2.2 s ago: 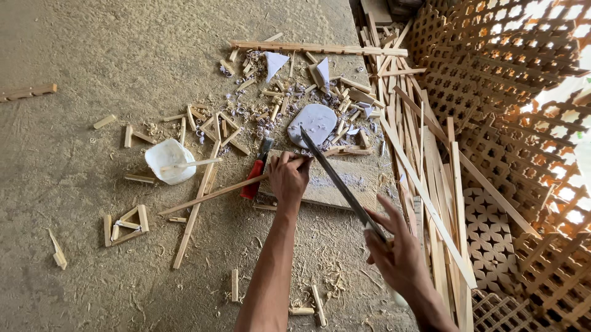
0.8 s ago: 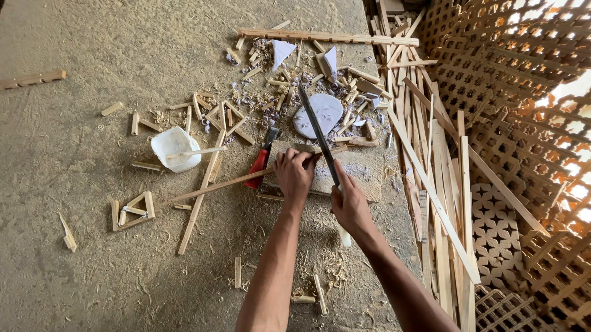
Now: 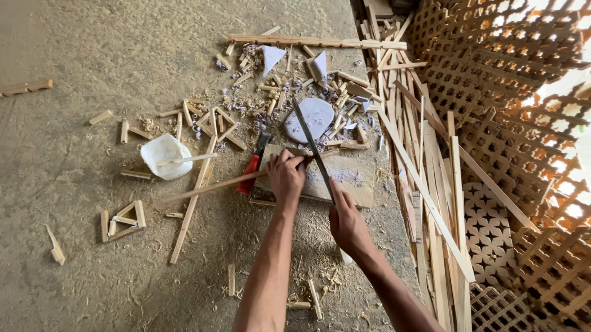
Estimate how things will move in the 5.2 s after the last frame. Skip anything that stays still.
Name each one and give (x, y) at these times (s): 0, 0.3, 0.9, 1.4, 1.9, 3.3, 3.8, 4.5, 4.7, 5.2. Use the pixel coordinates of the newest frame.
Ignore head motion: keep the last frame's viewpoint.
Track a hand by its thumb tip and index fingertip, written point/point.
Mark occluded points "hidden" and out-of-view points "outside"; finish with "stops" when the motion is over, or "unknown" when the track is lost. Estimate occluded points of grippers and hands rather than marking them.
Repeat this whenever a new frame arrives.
hand saw with white handle: (325, 175) (321, 160) (325, 171) (320, 159) (322, 165) (346, 214) (345, 203) (382, 191) (389, 198) (347, 192)
long thin wooden strip: (251, 176) (250, 174) (251, 176) (253, 174) (251, 175) (234, 181) (237, 177) (247, 187) (252, 183) (247, 181)
left hand: (306, 165)/(304, 161) (307, 164)/(305, 161) (306, 164)/(304, 160) (306, 162)/(305, 157) (306, 163)/(306, 158) (304, 152)/(299, 145) (301, 168)/(304, 158) (302, 167)/(298, 158) (303, 173)/(300, 166) (309, 158)/(305, 155)
right hand: (330, 210)/(328, 178) (327, 191)/(327, 159) (330, 207)/(328, 173) (324, 189)/(324, 156) (326, 195)/(325, 163) (357, 260)/(358, 229) (345, 237)/(356, 211) (376, 228)/(386, 202) (382, 235)/(396, 208) (347, 231)/(356, 201)

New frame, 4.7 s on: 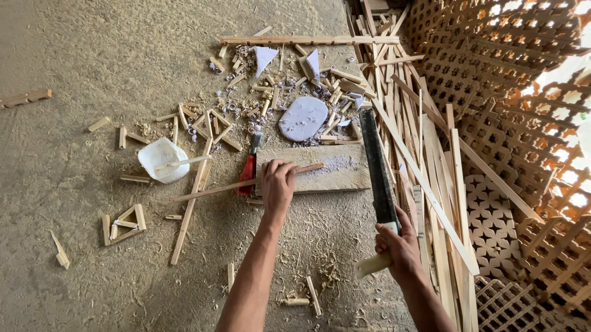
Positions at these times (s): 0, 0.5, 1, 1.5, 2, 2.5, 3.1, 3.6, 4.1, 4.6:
hand saw with white handle: (382, 192) (340, 188) (323, 179) (313, 165) (311, 171) (319, 166) stops
left hand: (298, 171)/(294, 164) (303, 156)/(299, 152) stops
right hand: (377, 228)/(390, 202) (341, 226)/(349, 196) (329, 209)/(327, 175) (325, 201)/(317, 165) (314, 205)/(313, 172) (326, 197)/(327, 181) stops

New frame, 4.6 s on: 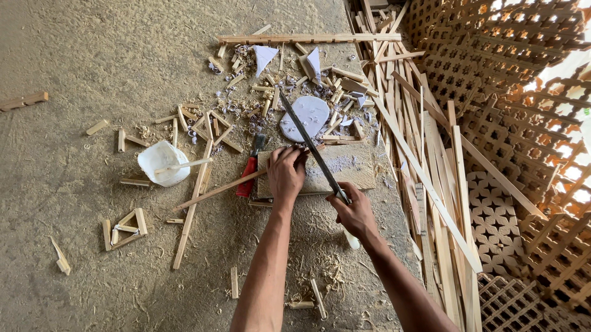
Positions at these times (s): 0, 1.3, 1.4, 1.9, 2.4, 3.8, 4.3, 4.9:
hand saw with white handle: (325, 170) (310, 162) (309, 160) stops
right hand: (331, 198)/(331, 186) (317, 193)/(313, 167) (315, 190)/(313, 164) (315, 187)/(310, 161) (319, 185)/(314, 161) stops

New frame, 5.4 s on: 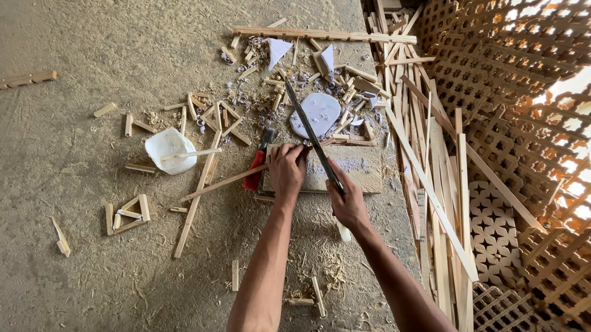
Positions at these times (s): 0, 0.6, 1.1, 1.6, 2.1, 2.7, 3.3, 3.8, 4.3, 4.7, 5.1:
right hand: (330, 184)/(328, 160) (319, 189)/(316, 163) (323, 187)/(321, 161) stops

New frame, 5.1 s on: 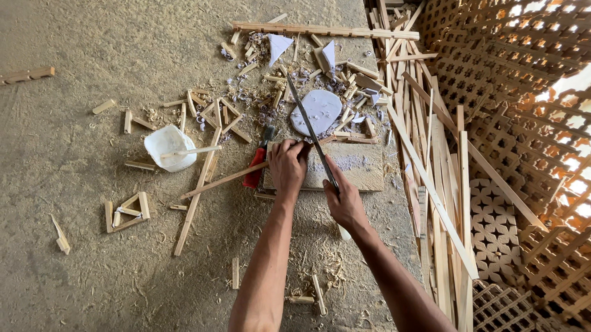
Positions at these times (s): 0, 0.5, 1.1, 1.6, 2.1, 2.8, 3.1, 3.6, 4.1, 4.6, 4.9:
hand saw with white handle: (320, 153) (321, 153) (325, 152) (325, 152) (327, 160) (332, 171) (322, 148) (336, 179) (324, 152) (329, 164) (323, 149)
right hand: (327, 184)/(326, 157) (324, 183)/(322, 153) (330, 181)/(328, 154) (330, 178)/(328, 151) (330, 194)/(328, 162) (337, 204)/(335, 170) (327, 174)/(324, 142) (339, 215)/(336, 179) (324, 176)/(323, 142) (333, 192)/(331, 159) (322, 176)/(323, 144)

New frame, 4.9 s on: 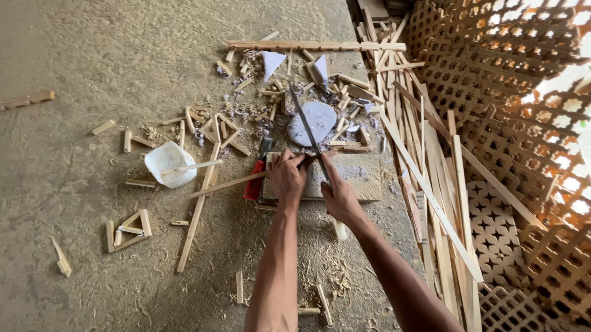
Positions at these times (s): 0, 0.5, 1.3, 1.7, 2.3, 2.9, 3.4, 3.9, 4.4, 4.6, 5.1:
hand saw with white handle: (320, 160) (329, 145) (329, 167) (324, 166) (321, 163) (323, 167) (328, 180) (320, 162) (328, 174) (321, 161) (339, 204)
right hand: (321, 186)/(321, 154) (335, 164)/(338, 133) (338, 198)/(338, 170) (331, 193)/(330, 166) (327, 185)/(325, 159) (329, 193)/(326, 167) (336, 216)/(332, 184) (324, 190)/(322, 160) (331, 202)/(327, 172) (324, 185)/(322, 158) (350, 248)/(349, 216)

